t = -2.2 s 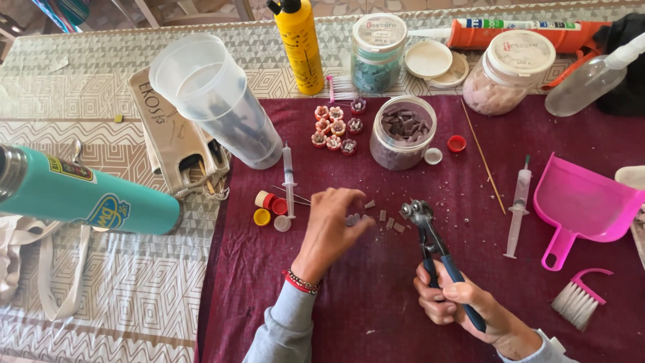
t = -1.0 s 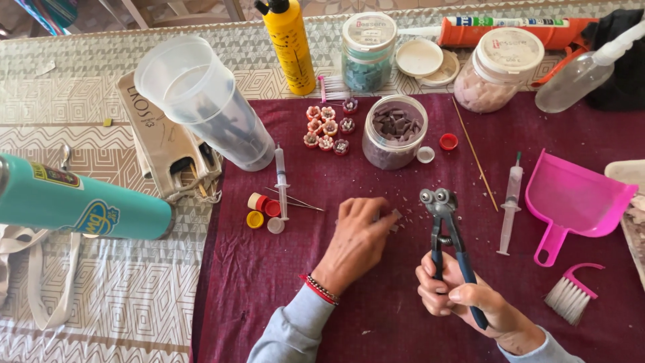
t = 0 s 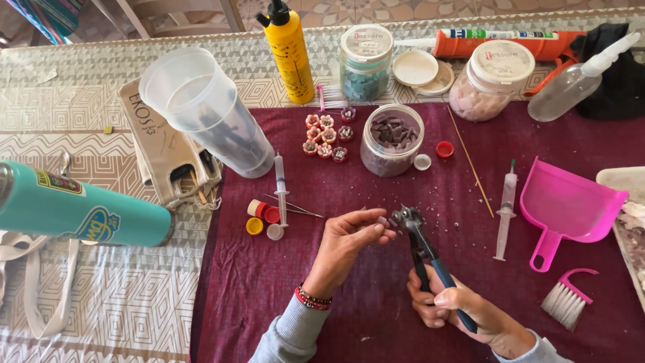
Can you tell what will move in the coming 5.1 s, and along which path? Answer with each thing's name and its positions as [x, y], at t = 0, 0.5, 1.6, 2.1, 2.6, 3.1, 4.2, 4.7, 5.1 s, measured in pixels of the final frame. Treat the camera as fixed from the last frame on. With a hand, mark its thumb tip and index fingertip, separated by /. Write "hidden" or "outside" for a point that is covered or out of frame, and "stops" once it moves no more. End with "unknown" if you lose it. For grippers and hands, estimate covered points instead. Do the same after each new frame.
wheeled tile nippers with blue handles: [423, 252] [422, 252] [414, 262] stops
left hand: [382, 227]/[386, 213] [355, 205]/[382, 210] [385, 231]/[380, 228] [382, 232]/[379, 229] [382, 232]/[378, 230] [382, 230]/[375, 223] [383, 234]/[379, 230] stops
right hand: [434, 301]/[418, 289] [433, 300]/[418, 289] [430, 313]/[415, 304] [427, 309]/[423, 299] [420, 307]/[428, 301] [432, 307]/[418, 298] [427, 308]/[418, 300] [425, 302]/[414, 299] [427, 304]/[406, 301]

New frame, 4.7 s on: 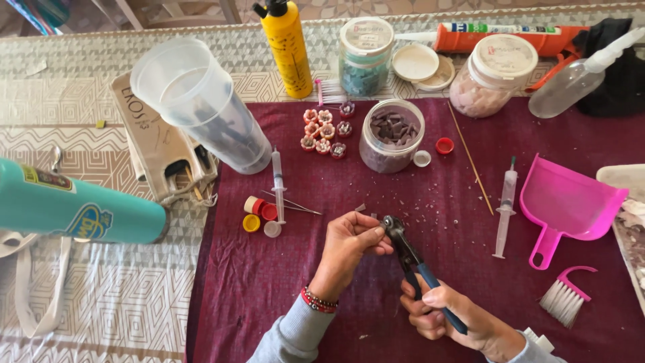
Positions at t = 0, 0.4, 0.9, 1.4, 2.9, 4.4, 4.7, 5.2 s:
right hand: [424, 301]/[413, 297] [426, 303]/[404, 299] [424, 305]/[408, 298] [419, 303]/[409, 299] [427, 313]/[409, 306] stops

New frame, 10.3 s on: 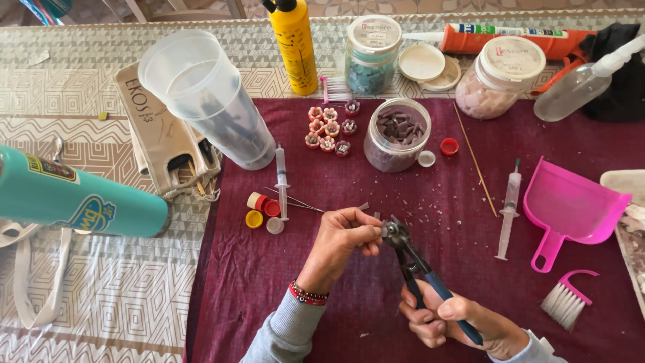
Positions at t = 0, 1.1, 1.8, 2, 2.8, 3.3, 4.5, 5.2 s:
small purple glass tile piece: [384, 231] [384, 232] [383, 233] [382, 232] [383, 233] [382, 233] [381, 232] [373, 218]
left hand: [381, 231]/[379, 228] [381, 232]/[382, 229] [381, 234]/[382, 230] [380, 233]/[380, 230] [379, 233]/[378, 230] [379, 234]/[378, 231] [377, 234]/[377, 231] [368, 214]/[365, 215]

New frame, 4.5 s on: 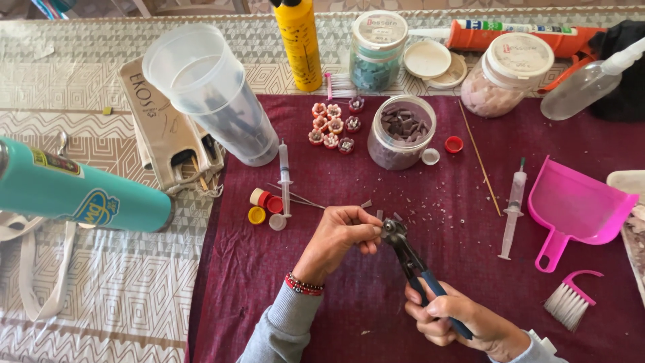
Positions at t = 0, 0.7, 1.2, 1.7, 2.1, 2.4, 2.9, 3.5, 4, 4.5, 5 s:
small purple glass tile piece: [383, 230] [375, 216] [384, 225] [386, 230] stops
left hand: [379, 231]/[379, 229] [370, 212]/[367, 212] [382, 225]/[378, 219] [384, 233]/[378, 230] stops

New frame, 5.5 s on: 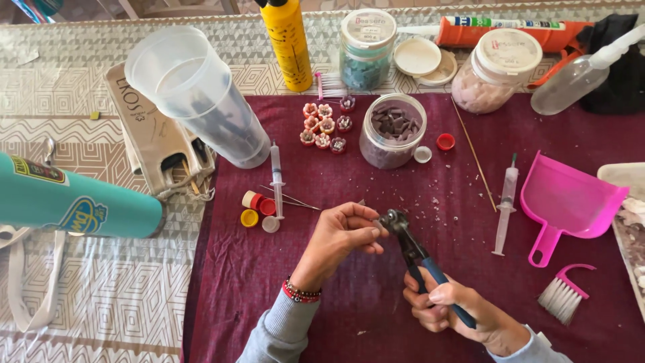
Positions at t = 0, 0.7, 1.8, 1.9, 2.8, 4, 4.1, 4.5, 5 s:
wheeled tile nippers with blue handles: [414, 251] [409, 257] [405, 261] [405, 261] [410, 255] [417, 247] [416, 248] [411, 259] [410, 260]
right hand: [430, 299]/[419, 291] [429, 312]/[412, 298] [423, 316]/[416, 303] [422, 314]/[416, 304] [428, 311]/[413, 297] [433, 296]/[416, 287] [433, 300]/[415, 288] [435, 315]/[411, 303] [432, 314]/[415, 302]

